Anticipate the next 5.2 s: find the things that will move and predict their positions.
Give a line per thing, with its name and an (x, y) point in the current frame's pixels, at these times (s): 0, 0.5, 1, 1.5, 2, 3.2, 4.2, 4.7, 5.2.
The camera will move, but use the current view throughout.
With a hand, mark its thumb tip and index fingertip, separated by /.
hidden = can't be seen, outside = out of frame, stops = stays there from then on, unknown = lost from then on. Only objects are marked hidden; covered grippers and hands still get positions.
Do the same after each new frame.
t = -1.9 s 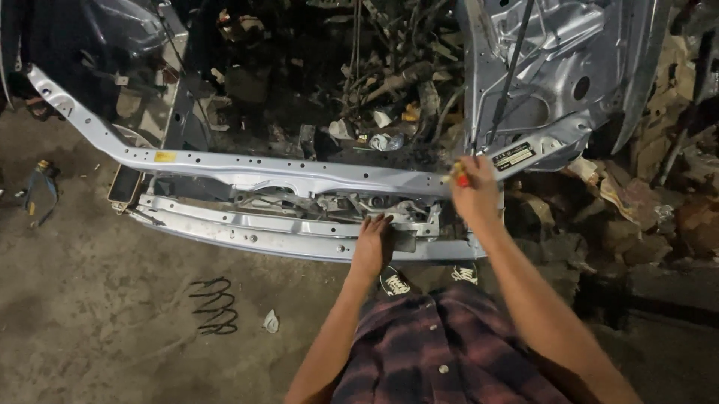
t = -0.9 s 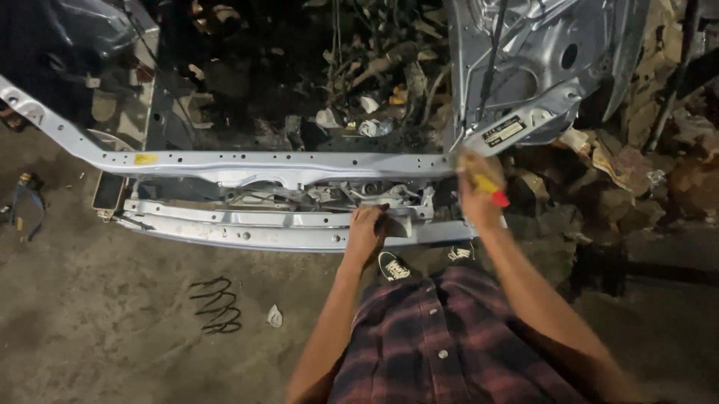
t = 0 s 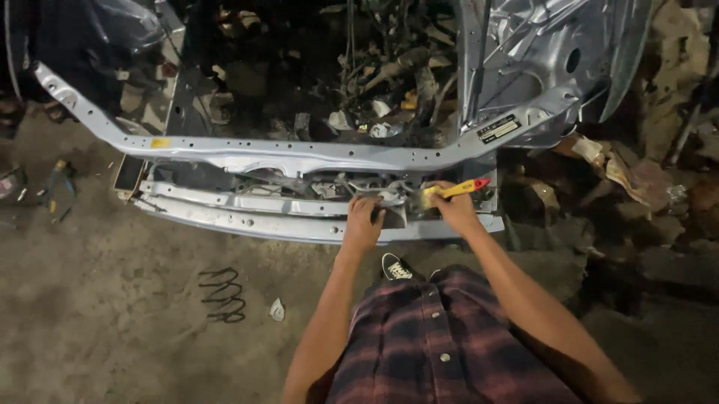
yellow paintbrush with red tip: (454, 191) (459, 197) (435, 201) (426, 210) (345, 222) (300, 212) (282, 213) (205, 217) (204, 215)
dark piece of sandpaper: (392, 217) (390, 238) (373, 268) (333, 245) (253, 243) (257, 248) (204, 237) (171, 239) (165, 240)
left hand: (384, 210)/(381, 203) (382, 233)/(377, 228) (362, 269)/(355, 252) (323, 247)/(322, 243) (245, 236)/(248, 225) (247, 253)/(254, 233) (198, 234)/(196, 230) (163, 233)/(167, 227) (159, 231)/(166, 227)
right hand: (431, 198)/(430, 186) (439, 200)/(438, 188) (412, 210)/(410, 199) (409, 204)/(410, 195) (328, 208)/(330, 205) (276, 221)/(283, 206) (269, 197)/(272, 189) (187, 217)/(194, 207) (182, 214)/(191, 204)

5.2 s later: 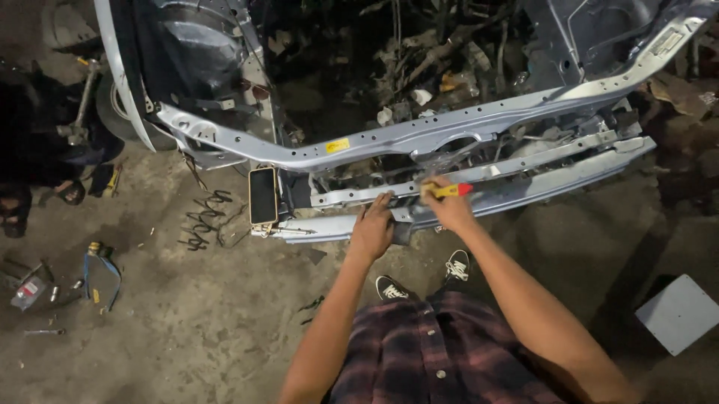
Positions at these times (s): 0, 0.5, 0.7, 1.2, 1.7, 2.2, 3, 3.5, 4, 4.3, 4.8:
yellow paintbrush with red tip: (445, 191) (456, 184) (443, 199) (450, 190) (500, 191) (531, 170) (588, 149) (610, 159) (594, 144) (556, 162) (533, 154)
dark piece of sandpaper: (400, 233) (399, 237) (400, 237) (401, 236) (402, 236) (409, 232) (483, 209) (494, 208) (493, 207) (491, 208) (480, 205)
left hand: (393, 226)/(394, 221) (392, 228)/(392, 224) (392, 229)/(393, 226) (392, 230)/(394, 224) (397, 229)/(395, 225) (403, 228)/(400, 226) (474, 206)/(472, 205) (486, 207)/(482, 205) (485, 207)/(481, 204) (483, 205)/(480, 203) (464, 200)/(469, 195)
right hand: (417, 199)/(421, 186) (438, 183)/(445, 173) (422, 204)/(422, 191) (422, 197)/(432, 188) (475, 184)/(481, 177) (499, 168)/(511, 163) (574, 152)/(582, 137) (583, 160)/(588, 152) (562, 149)/(568, 142) (532, 167)/(530, 157) (507, 166)/(506, 154)

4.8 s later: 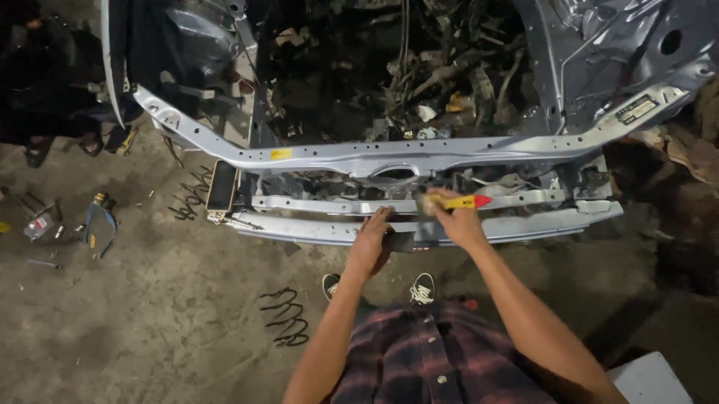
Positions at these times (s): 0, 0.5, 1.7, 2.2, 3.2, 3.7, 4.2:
yellow paintbrush with red tip: (455, 202) (401, 163) (296, 157) (285, 191) (318, 195) (337, 195) (375, 193)
dark piece of sandpaper: (398, 241) (329, 221) (257, 227) (247, 235) (250, 238) (253, 235) (278, 229)
left hand: (384, 233)/(390, 229) (318, 225)/(317, 211) (254, 225)/(254, 217) (242, 236)/(240, 230) (244, 235)/(244, 231) (248, 233)/(245, 229) (271, 227)/(270, 224)
right hand: (428, 209)/(430, 196) (372, 162)/(381, 154) (296, 146)/(297, 145) (284, 167)/(283, 165) (314, 182)/(316, 171) (323, 184)/(325, 176) (363, 181)/(370, 176)

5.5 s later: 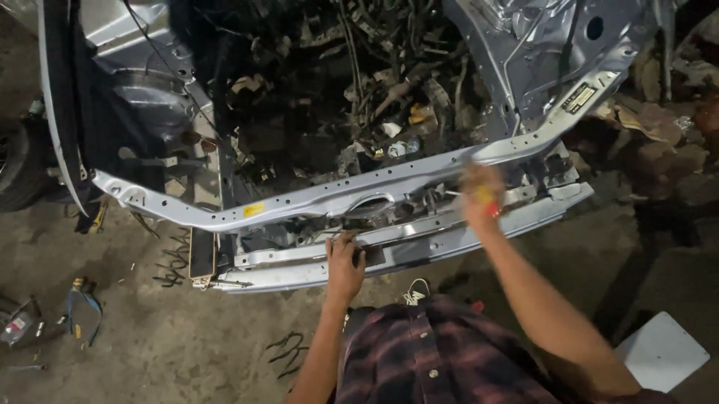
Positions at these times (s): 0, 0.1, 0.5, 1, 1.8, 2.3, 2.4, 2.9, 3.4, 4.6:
yellow paintbrush with red tip: (485, 196) (447, 207) (562, 148) (599, 114) (472, 152) (396, 189) (392, 179) (326, 203) (270, 210) (189, 230)
dark piece of sandpaper: (372, 257) (372, 258) (373, 254) (373, 257) (374, 254) (349, 226) (337, 220) (296, 227) (260, 234) (231, 214)
left hand: (364, 252)/(360, 252) (363, 254)/(361, 254) (363, 250)/(362, 251) (364, 254)/(363, 252) (365, 248)/(362, 246) (344, 223)/(340, 214) (334, 219)/(331, 216) (296, 227)/(293, 218) (259, 241)/(261, 233) (187, 260)/(182, 250)
right hand: (478, 178)/(477, 176) (421, 204)/(422, 189) (571, 138)/(573, 136) (576, 123)/(594, 124) (441, 160)/(446, 150) (372, 201)/(375, 192) (369, 188)/(372, 180) (301, 212)/(313, 196) (249, 241)/(273, 217) (242, 228)/(228, 217)

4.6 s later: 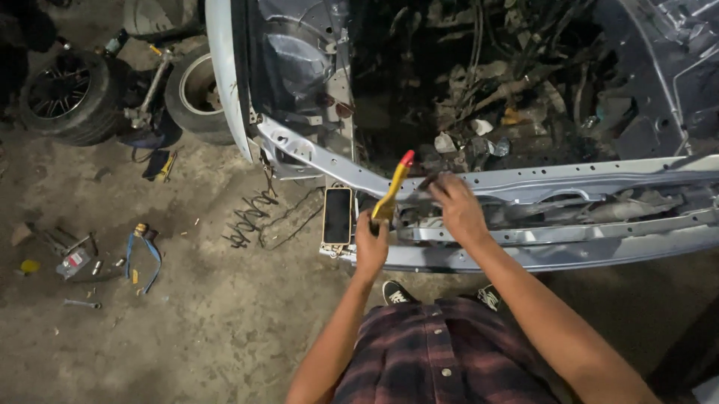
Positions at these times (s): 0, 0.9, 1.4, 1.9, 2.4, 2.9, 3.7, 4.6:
yellow paintbrush with red tip: (391, 191) (401, 184) (395, 186) (396, 186) (422, 187) (488, 211) (482, 218) (478, 219)
dark piece of sandpaper: (433, 182) (436, 182) (428, 185) (423, 189) (464, 177) (489, 177) (505, 172) (484, 169)
left hand: (385, 222)/(378, 211) (394, 206)/(389, 186) (392, 209)/(386, 187) (394, 209)/(389, 186) (424, 210)/(411, 189) (485, 237)/(478, 223) (489, 240)/(485, 229) (484, 238)/(475, 224)
right hand: (441, 198)/(430, 185) (450, 200)/(441, 178) (436, 202)/(423, 184) (441, 208)/(423, 188) (485, 199)/(467, 179) (504, 199)/(501, 185) (518, 195)/(499, 168) (495, 192)/(476, 172)

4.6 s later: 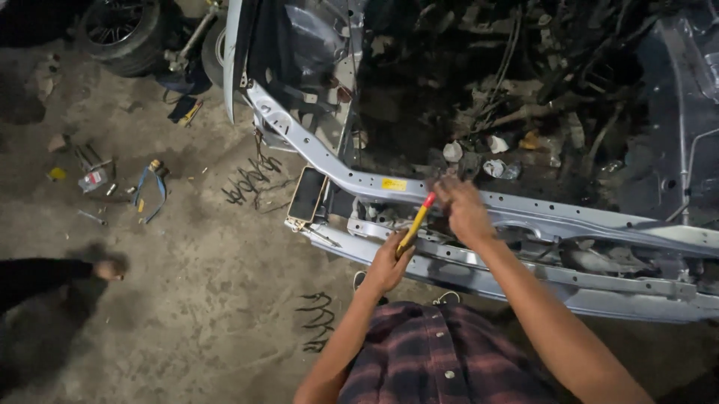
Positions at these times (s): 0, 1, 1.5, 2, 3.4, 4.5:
yellow paintbrush with red tip: (413, 228) (376, 203) (375, 204) (373, 205) (444, 214) (484, 198)
dark piece of sandpaper: (440, 183) (442, 178) (427, 181) (424, 187) (499, 201) (553, 208)
left hand: (412, 247)/(411, 233) (360, 221)/(363, 207) (358, 224)/(359, 211) (360, 223)/(362, 211) (433, 231)/(427, 221) (502, 210)/(490, 214)
right hand: (447, 208)/(431, 183) (450, 203)/(451, 173) (435, 208)/(432, 181) (426, 215)/(422, 189) (497, 230)/(496, 202) (557, 227)/(551, 201)

